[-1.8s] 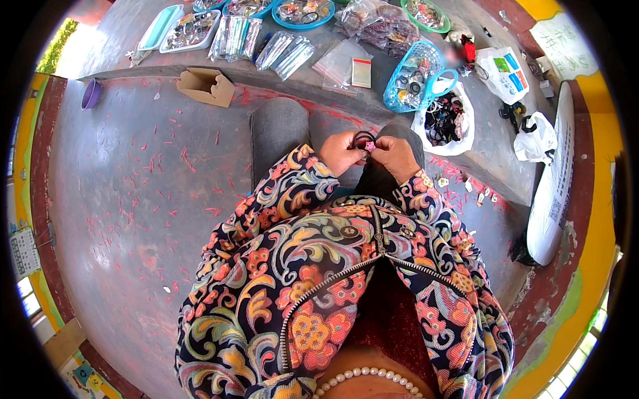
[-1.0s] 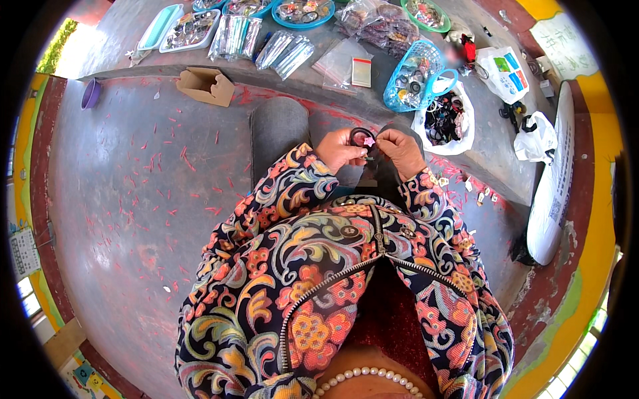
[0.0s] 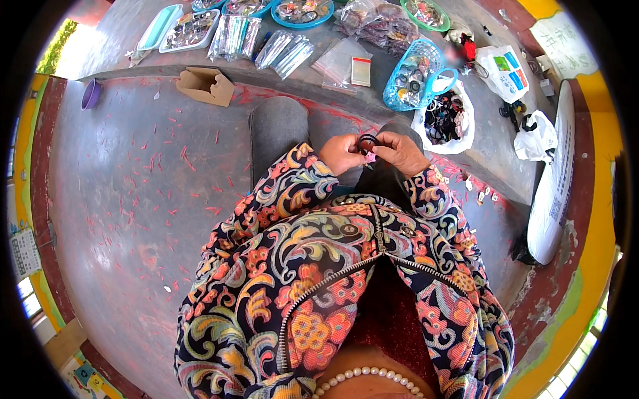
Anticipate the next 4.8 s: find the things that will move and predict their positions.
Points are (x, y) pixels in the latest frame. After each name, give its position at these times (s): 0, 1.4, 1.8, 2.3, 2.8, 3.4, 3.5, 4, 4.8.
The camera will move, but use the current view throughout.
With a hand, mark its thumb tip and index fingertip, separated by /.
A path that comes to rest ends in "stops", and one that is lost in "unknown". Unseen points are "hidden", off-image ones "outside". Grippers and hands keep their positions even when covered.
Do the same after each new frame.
dark hair ties with star charms: (367, 148) (372, 153) (372, 153) (375, 152) (374, 136) (371, 140) (370, 142) (367, 142) (366, 136)
left hand: (368, 158)/(371, 149) (360, 162)/(370, 146) (357, 159)/(365, 128) (362, 152)/(357, 116) (360, 131)/(366, 131) (359, 132)/(368, 138) (361, 134)/(370, 139) (365, 144)/(372, 143) (360, 141)/(368, 138)
right hand: (373, 150)/(373, 149) (375, 154)/(373, 151) (370, 160)/(370, 156) (370, 160)/(370, 152) (382, 135)/(384, 129) (374, 142)/(373, 137) (374, 141)/(373, 136) (372, 139)/(376, 142) (372, 140)/(370, 136)

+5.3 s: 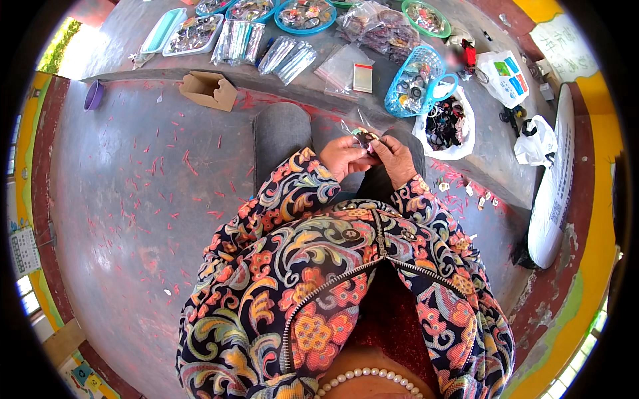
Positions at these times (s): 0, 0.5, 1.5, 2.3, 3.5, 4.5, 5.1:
dark hair ties with star charms: (366, 141) (366, 138) (371, 145) (375, 161) (372, 160) stops
small clear plastic bag: (359, 129) (359, 128) (368, 145) (375, 161) (372, 159) stops
left hand: (364, 148)/(372, 143) (364, 148)/(371, 141) (358, 136)/(362, 137) (372, 159)/(373, 157) (366, 153)/(370, 153) stops
right hand: (374, 145)/(372, 145) (371, 146)/(370, 144) (377, 151)/(376, 145) (381, 157)/(380, 151) (382, 156)/(380, 146) stops

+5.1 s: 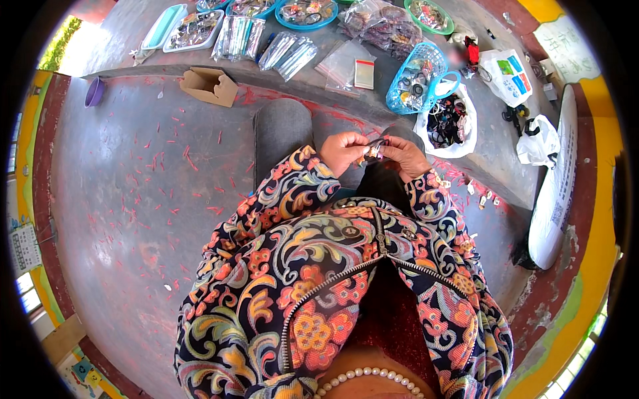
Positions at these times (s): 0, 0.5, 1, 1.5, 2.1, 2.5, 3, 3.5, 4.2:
small clear plastic bag: (372, 152) (373, 152) (373, 153) (377, 157) (372, 152) (372, 151) (375, 151) (381, 142) (376, 154)
left hand: (366, 149)/(369, 147) (366, 149)/(368, 148) (367, 149)/(369, 147) (370, 155)/(373, 152) (372, 156)/(374, 154) (370, 155)/(373, 148) (369, 149)/(371, 150) (373, 160)/(376, 156) (373, 162)/(376, 158)

